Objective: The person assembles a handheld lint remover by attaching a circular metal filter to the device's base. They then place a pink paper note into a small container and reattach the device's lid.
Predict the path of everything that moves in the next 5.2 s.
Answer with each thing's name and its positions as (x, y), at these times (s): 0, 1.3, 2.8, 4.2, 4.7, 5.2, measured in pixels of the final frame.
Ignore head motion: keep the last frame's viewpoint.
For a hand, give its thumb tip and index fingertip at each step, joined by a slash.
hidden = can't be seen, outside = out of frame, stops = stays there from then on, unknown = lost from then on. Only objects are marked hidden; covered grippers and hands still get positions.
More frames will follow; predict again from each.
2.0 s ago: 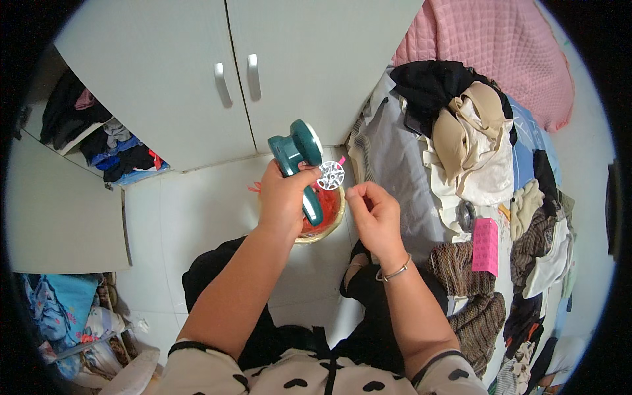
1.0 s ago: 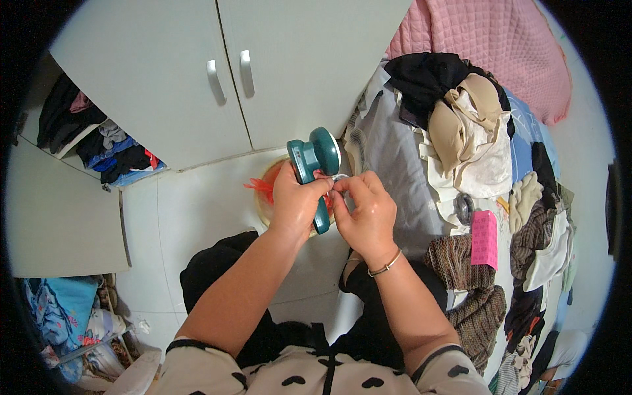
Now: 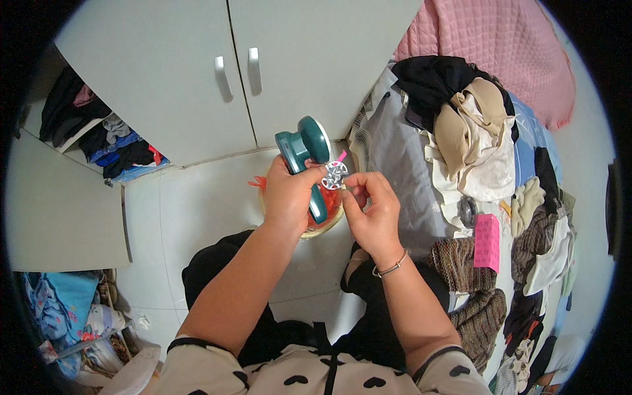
teal lint remover: (301, 154) (306, 152) (309, 156) (298, 163) (275, 174) (290, 173)
round metal blade disc: (334, 175) (339, 171) (341, 178) (342, 183) (323, 195) (331, 190)
left hand: (324, 168)/(312, 156) (326, 168)/(314, 158) (331, 173)/(318, 161) (325, 180)/(316, 167) (303, 191)/(298, 177) (317, 190)/(306, 178)
right hand: (346, 191)/(350, 187) (350, 186)/(350, 186) (354, 185)/(358, 183) (362, 187)/(357, 188) (352, 206)/(346, 205) (352, 190)/(347, 196)

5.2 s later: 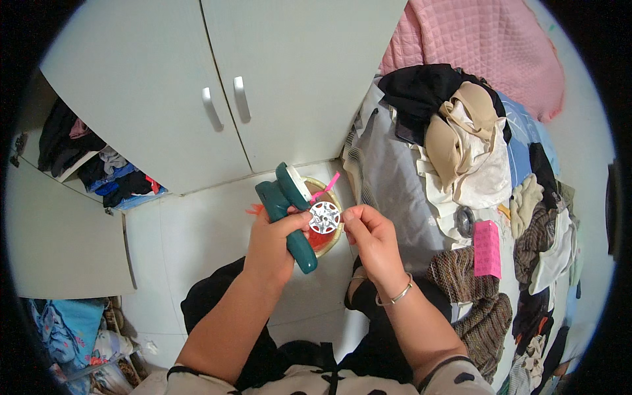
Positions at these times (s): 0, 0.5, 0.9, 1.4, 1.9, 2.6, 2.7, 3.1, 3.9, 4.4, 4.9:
teal lint remover: (282, 203) (285, 204) (287, 198) (294, 197) (289, 191) (298, 192) (297, 191) (289, 187) (325, 200) (316, 193) (297, 186)
round metal blade disc: (324, 217) (324, 217) (323, 217) (325, 222) (323, 216) (326, 219) (326, 218) (322, 211) (332, 215) (338, 217) (329, 207)
left hand: (309, 218)/(299, 206) (311, 217)/(298, 204) (311, 216)/(299, 203) (315, 219)/(307, 201) (310, 212)/(299, 198) (317, 215)/(304, 202) (315, 214)/(304, 202) (310, 208)/(296, 194) (326, 218)/(312, 199) (328, 213)/(311, 201) (315, 207)/(298, 191)

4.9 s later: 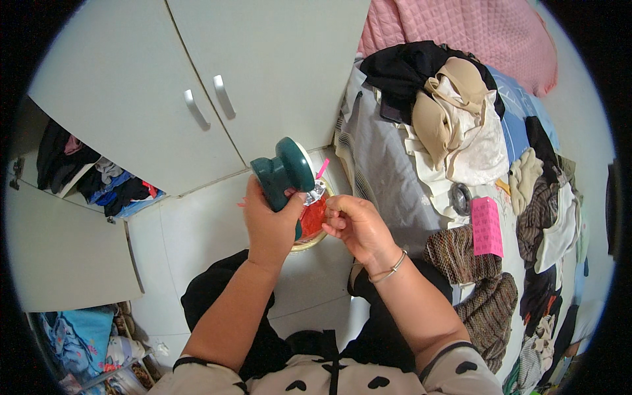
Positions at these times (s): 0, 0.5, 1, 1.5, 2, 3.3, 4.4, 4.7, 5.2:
teal lint remover: (280, 175) (269, 174) (285, 175) (275, 174) (270, 175) (264, 167) (268, 155) stops
round metal blade disc: (314, 193) (304, 190) (313, 199) (309, 195) (309, 192) (306, 187) (298, 179) stops
pink paper tag with printed text: (487, 226) (487, 226) (487, 226) (487, 226) (487, 226) (356, 154) (340, 186) stops
left hand: (300, 194)/(282, 180) (290, 190)/(273, 178) (302, 194)/(283, 183) (296, 192)/(281, 175) (293, 188)/(281, 179) (290, 184)/(279, 171) (285, 176)/(267, 170) stops
right hand: (330, 201)/(331, 208) (321, 196)/(321, 195) (327, 201)/(330, 193) (329, 199)/(332, 197) (470, 216)/(472, 216) (357, 178)/(365, 147) (357, 203)/(347, 177) (361, 202)/(351, 178) (362, 203)/(349, 181)

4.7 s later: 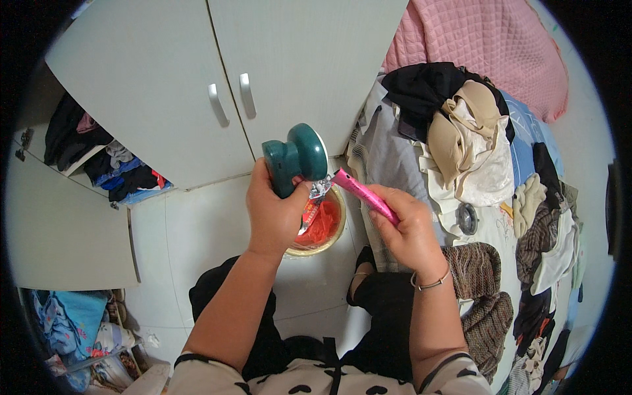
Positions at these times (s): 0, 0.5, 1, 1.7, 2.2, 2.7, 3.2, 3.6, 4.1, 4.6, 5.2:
teal lint remover: (293, 159) (295, 160) (280, 160) (272, 159) (270, 158) (269, 159) (273, 161) (283, 161) (283, 161) (283, 160) (297, 160)
round metal blade disc: (320, 187) (319, 188) (315, 182) (311, 178) (310, 176) (309, 176) (313, 179) (319, 184) (318, 184) (317, 182) (322, 184)
left hand: (304, 182)/(288, 171) (308, 182)/(290, 172) (300, 179)/(287, 165) (296, 174)/(281, 165) (294, 173)/(278, 163) (294, 174)/(277, 165) (296, 176)/(283, 168) (307, 181)/(292, 169) stops
right hand: (378, 213)/(371, 189) (379, 214)/(368, 192) (372, 216)/(364, 194) (367, 210)/(363, 185) (362, 213)/(362, 185) (360, 209)/(363, 183) (363, 209)/(365, 183) (361, 212)/(362, 186) (358, 215)/(358, 191) (362, 211)/(364, 187) (366, 211)/(367, 185)

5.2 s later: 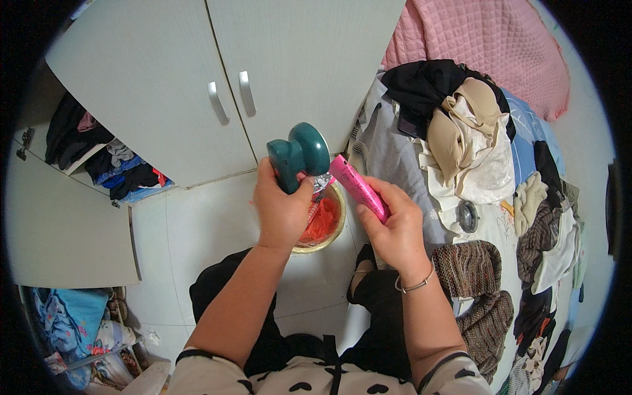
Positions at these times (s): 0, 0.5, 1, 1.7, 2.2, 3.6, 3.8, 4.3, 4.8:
teal lint remover: (296, 157) (299, 158) (284, 153) (263, 163) (266, 166) (275, 150) (271, 149) (271, 150) (265, 156)
round metal blade disc: (321, 181) (320, 184) (315, 176) (303, 165) (302, 164) (315, 173) (312, 170) stops
pink paper tag with printed text: (359, 189) (357, 193) (367, 191) (348, 197) (341, 203) (357, 191) (361, 190) (357, 191) (345, 194)
left hand: (308, 178)/(290, 169) (308, 177)/(293, 167) (301, 171)/(284, 164) (285, 167)/(272, 163) (284, 168)/(277, 166) (299, 168)/(284, 153) (295, 166)/(279, 153) (297, 166)/(279, 155) (292, 167)/(274, 158)
right hand: (364, 207)/(366, 182) (364, 211)/(366, 186) (369, 207)/(369, 182) (351, 215)/(352, 195) (341, 217)/(343, 203) (365, 213)/(367, 189) (365, 211)/(369, 187) (366, 210)/(369, 184) (353, 212)/(357, 189)

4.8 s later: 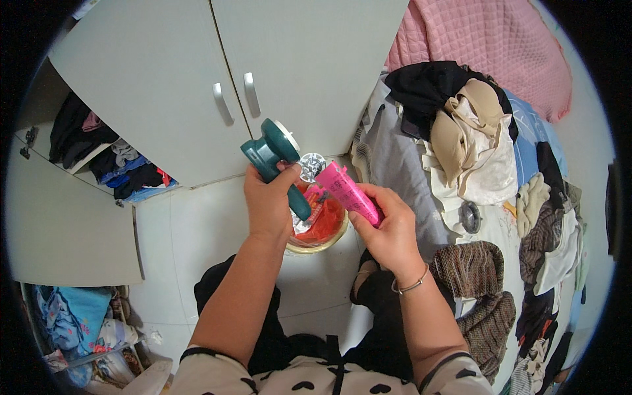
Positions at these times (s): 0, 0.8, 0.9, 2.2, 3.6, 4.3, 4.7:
teal lint remover: (270, 156) (271, 159) (271, 160) (270, 154) (271, 157) (279, 166) (307, 174)
round metal blade disc: (312, 167) (313, 166) (313, 166) (311, 164) (312, 161) (318, 165) (347, 180)
pink paper tag with printed text: (349, 195) (347, 195) (347, 195) (345, 195) (345, 197) (363, 193) (379, 191)
left hand: (297, 167)/(279, 158) (298, 167)/(281, 161) (298, 167)/(281, 161) (297, 164)/(278, 157) (299, 164)/(280, 159) (303, 168)/(289, 162) (330, 180)/(319, 171)

